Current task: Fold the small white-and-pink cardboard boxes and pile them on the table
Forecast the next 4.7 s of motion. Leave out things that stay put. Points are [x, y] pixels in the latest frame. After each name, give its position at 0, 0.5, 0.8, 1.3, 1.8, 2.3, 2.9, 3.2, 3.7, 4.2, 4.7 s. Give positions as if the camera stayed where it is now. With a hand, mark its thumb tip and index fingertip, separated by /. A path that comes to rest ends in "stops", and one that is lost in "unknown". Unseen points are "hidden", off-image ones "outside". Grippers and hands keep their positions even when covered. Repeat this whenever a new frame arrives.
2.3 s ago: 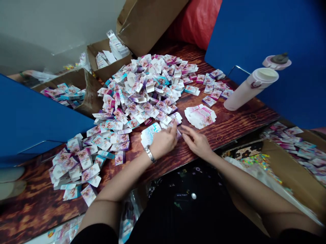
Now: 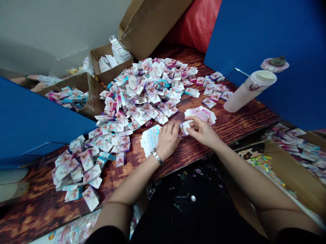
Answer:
small white-and-pink cardboard box: hidden hidden hidden hidden hidden hidden [176, 131] [180, 129] [182, 128] [181, 129] [179, 127]
left hand: [181, 136]/[180, 122] [183, 139]/[183, 126] [181, 137]/[180, 122] [181, 140]/[183, 130] [181, 140]/[181, 122] [181, 141]/[178, 122] [173, 126]/[169, 109] [178, 137]/[178, 125] [179, 135]/[179, 124] [179, 138]/[179, 124] [179, 137]/[175, 121]
right hand: [187, 129]/[184, 120] [187, 132]/[184, 128] [188, 131]/[189, 122] [190, 128]/[186, 125] [188, 136]/[180, 128] [185, 139]/[183, 127] [181, 133]/[179, 122] [181, 133]/[177, 122] [182, 127]/[180, 124] [185, 126]/[182, 121] [186, 131]/[184, 126]

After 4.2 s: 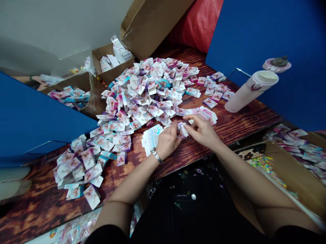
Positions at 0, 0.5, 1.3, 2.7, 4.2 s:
small white-and-pink cardboard box: [182, 129] [180, 127] [181, 130] [159, 109] [159, 109]
right hand: [186, 126]/[184, 120] [187, 131]/[185, 125] [185, 129]/[182, 128] [185, 132]/[180, 127] [188, 136]/[185, 133]

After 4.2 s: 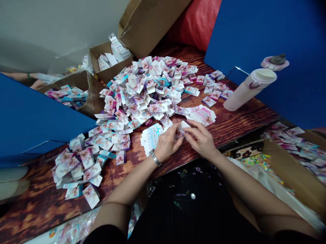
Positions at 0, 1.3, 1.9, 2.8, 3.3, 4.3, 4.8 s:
small white-and-pink cardboard box: [182, 127] [179, 130] [134, 99] hidden hidden hidden hidden
small white-and-pink cardboard box: hidden hidden [176, 131] [184, 131] [182, 126] [181, 130] [180, 129]
left hand: [181, 137]/[181, 124] [180, 138]/[178, 123] [166, 117]/[158, 97] [180, 140]/[179, 127] [183, 137]/[179, 120] [180, 139]/[180, 129] [179, 139]/[178, 121]
right hand: [187, 134]/[184, 131] [184, 134]/[182, 124] [182, 134]/[180, 123] [187, 133]/[182, 125] [188, 130]/[186, 124] [185, 131]/[182, 125] [182, 131]/[179, 128]

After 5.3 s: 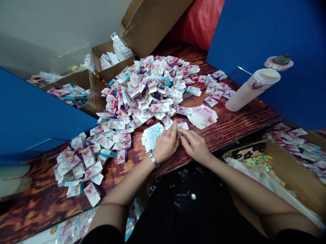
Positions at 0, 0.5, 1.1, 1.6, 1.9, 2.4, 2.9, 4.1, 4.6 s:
small white-and-pink cardboard box: [179, 132] [148, 106] [148, 106] [148, 106] [148, 106] [148, 106] [148, 106] [148, 106] hidden
small white-and-pink cardboard box: hidden [178, 128] [183, 129] [184, 129] [185, 129] [183, 128] [182, 127] [176, 130] [159, 125]
left hand: [176, 137]/[176, 118] [177, 136]/[176, 121] [179, 136]/[180, 124] [181, 138]/[180, 125] [180, 137]/[180, 124] [180, 138]/[179, 125] [181, 137]/[179, 123] [174, 131]/[172, 115] [181, 141]/[179, 127]
right hand: [183, 137]/[177, 127] [181, 133]/[180, 123] [182, 126]/[182, 126] [186, 133]/[182, 126] [186, 131]/[183, 127] [185, 129]/[183, 123] [187, 133]/[184, 130] [184, 133]/[180, 126] [183, 137]/[185, 128]

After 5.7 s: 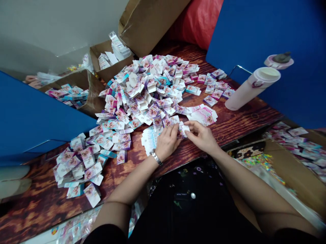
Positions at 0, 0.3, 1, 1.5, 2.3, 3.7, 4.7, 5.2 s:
small white-and-pink cardboard box: [184, 129] [186, 129] [182, 127] [182, 129] [184, 129] [157, 106] hidden hidden
small white-and-pink cardboard box: hidden hidden hidden hidden hidden [178, 129] [176, 129] [186, 133]
left hand: [181, 137]/[179, 124] [181, 138]/[182, 125] [180, 137]/[180, 127] [179, 136]/[180, 127] [183, 139]/[184, 129] [170, 119]/[160, 99] [160, 94]/[161, 86] [186, 139]/[187, 122]

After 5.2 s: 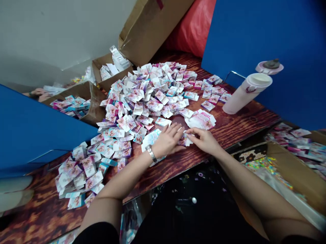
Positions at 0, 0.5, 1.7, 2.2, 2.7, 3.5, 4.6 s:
small white-and-pink cardboard box: [185, 138] [184, 138] [182, 137] [179, 138] [180, 138] [137, 93] [137, 93]
left hand: [185, 145]/[185, 128] [182, 146]/[181, 134] [182, 146]/[182, 136] [179, 145]/[178, 129] [180, 146]/[178, 129] [178, 145]/[178, 131] [171, 137]/[174, 129]
right hand: [187, 135]/[185, 133] [187, 141]/[183, 135] [185, 136]/[183, 134] [184, 142]/[178, 137] [186, 140]/[183, 132] [182, 139]/[182, 131] [184, 140]/[183, 129]

